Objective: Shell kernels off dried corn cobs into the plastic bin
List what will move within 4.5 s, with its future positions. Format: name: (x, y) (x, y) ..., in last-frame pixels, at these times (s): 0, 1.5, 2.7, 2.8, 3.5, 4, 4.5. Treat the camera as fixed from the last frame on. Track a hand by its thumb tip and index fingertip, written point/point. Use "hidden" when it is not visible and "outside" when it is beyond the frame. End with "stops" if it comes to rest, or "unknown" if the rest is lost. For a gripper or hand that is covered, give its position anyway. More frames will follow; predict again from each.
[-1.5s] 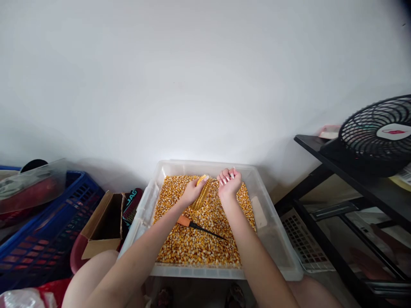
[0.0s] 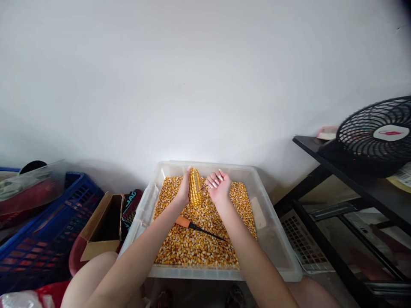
yellow dried corn cob: (195, 187) (192, 187) (193, 186) (194, 186) (183, 184) (189, 185) (187, 186)
left hand: (191, 169)/(200, 175) (184, 169)/(192, 176) (189, 169)/(193, 178) (190, 169)/(195, 179) (173, 170)/(181, 174) (179, 170)/(190, 174) (178, 172)/(190, 174)
right hand: (219, 171)/(222, 180) (211, 174)/(211, 186) (215, 173)/(216, 184) (211, 174)/(213, 184) (208, 177)/(207, 187) (214, 173)/(214, 184) (214, 175)/(214, 186)

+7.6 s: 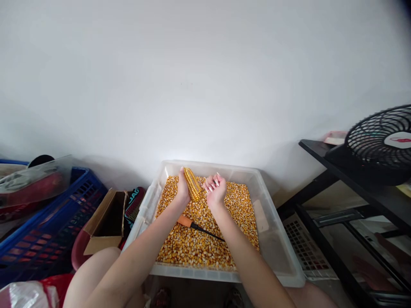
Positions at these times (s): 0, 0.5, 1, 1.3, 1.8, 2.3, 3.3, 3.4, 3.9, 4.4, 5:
yellow dried corn cob: (193, 184) (196, 182) (180, 177) (183, 179) (181, 178) (180, 178) (178, 179) (177, 179) (183, 178) stops
left hand: (184, 168)/(194, 171) (198, 170)/(197, 180) (167, 164)/(181, 169) (171, 166)/(184, 170) unknown
right hand: (217, 174)/(218, 185) (209, 177)/(211, 185) (189, 181)/(189, 189) (190, 182)/(189, 191) (192, 183)/(189, 192) (190, 184)/(188, 190) (194, 184)/(189, 189) (193, 183)/(189, 192) (190, 183)/(189, 190) unknown

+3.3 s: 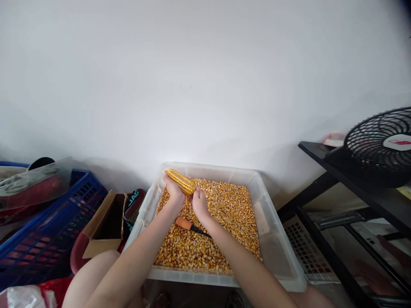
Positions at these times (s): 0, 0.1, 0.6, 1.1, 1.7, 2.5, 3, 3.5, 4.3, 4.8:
yellow dried corn cob: (178, 181) (177, 182) (182, 180) (183, 182) (182, 181) (182, 180) (179, 179) (184, 179) (191, 182) (203, 193)
small green-handled tool: (192, 196) (192, 196) (194, 197) hidden hidden hidden hidden (196, 197) (212, 197) (223, 196)

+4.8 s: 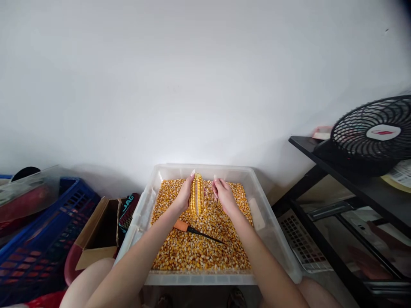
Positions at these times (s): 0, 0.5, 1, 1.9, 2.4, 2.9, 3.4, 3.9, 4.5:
yellow dried corn cob: (197, 194) (191, 189) (197, 190) (199, 189) (201, 188) (201, 189) (203, 187) (194, 179) (217, 201)
small green-handled tool: (216, 196) (201, 209) hidden hidden hidden hidden hidden hidden hidden
right hand: (214, 176)/(212, 186) (193, 197)/(191, 195) (188, 212)/(188, 203) (195, 209)/(194, 200) (199, 208)/(197, 200) (199, 208)/(199, 202) (199, 208)/(198, 201) (217, 179)/(216, 186) (213, 185)/(209, 189)

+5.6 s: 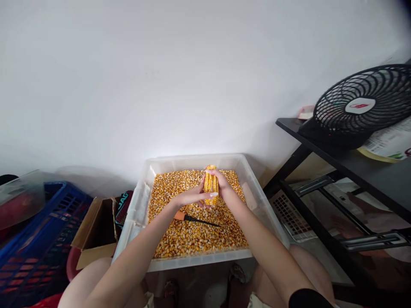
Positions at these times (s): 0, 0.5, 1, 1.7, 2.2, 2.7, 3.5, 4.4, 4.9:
left hand: (217, 200)/(218, 192) (215, 208)/(213, 199) (215, 209)/(215, 199) (219, 201)/(217, 196) (217, 190)/(217, 181) (205, 176)/(214, 178) (199, 179)/(206, 186) (204, 177)/(208, 185) (210, 181)/(213, 179)

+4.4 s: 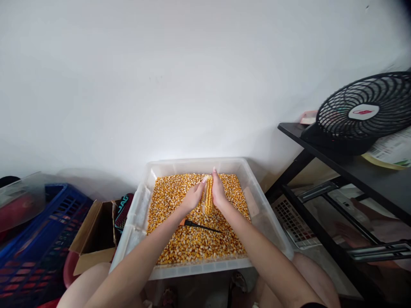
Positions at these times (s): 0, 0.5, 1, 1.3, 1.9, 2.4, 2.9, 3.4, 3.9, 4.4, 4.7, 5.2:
yellow dried corn cob: (207, 194) (210, 192) (213, 189) (214, 189) (209, 192) (202, 181) (200, 175) (198, 176) (198, 177) (196, 183) (196, 185) (196, 187)
left hand: (205, 181)/(210, 190) (212, 186)/(214, 183) (213, 190)/(213, 194) (211, 187)/(215, 191) (210, 186)/(212, 190) (198, 177)/(203, 182) (200, 180)/(197, 175) (196, 182)/(199, 182) (200, 179)/(199, 179) (192, 173)/(194, 173) stops
right hand: (214, 170)/(209, 177) (220, 168)/(212, 176) (225, 165)/(214, 174) (227, 167)/(216, 174) (219, 168)/(209, 175) (202, 177)/(197, 177) (195, 196)/(193, 185) (200, 196)/(200, 182) (196, 194)/(200, 177) (198, 200)/(196, 179) (197, 204)/(195, 184) (196, 206)/(193, 187)

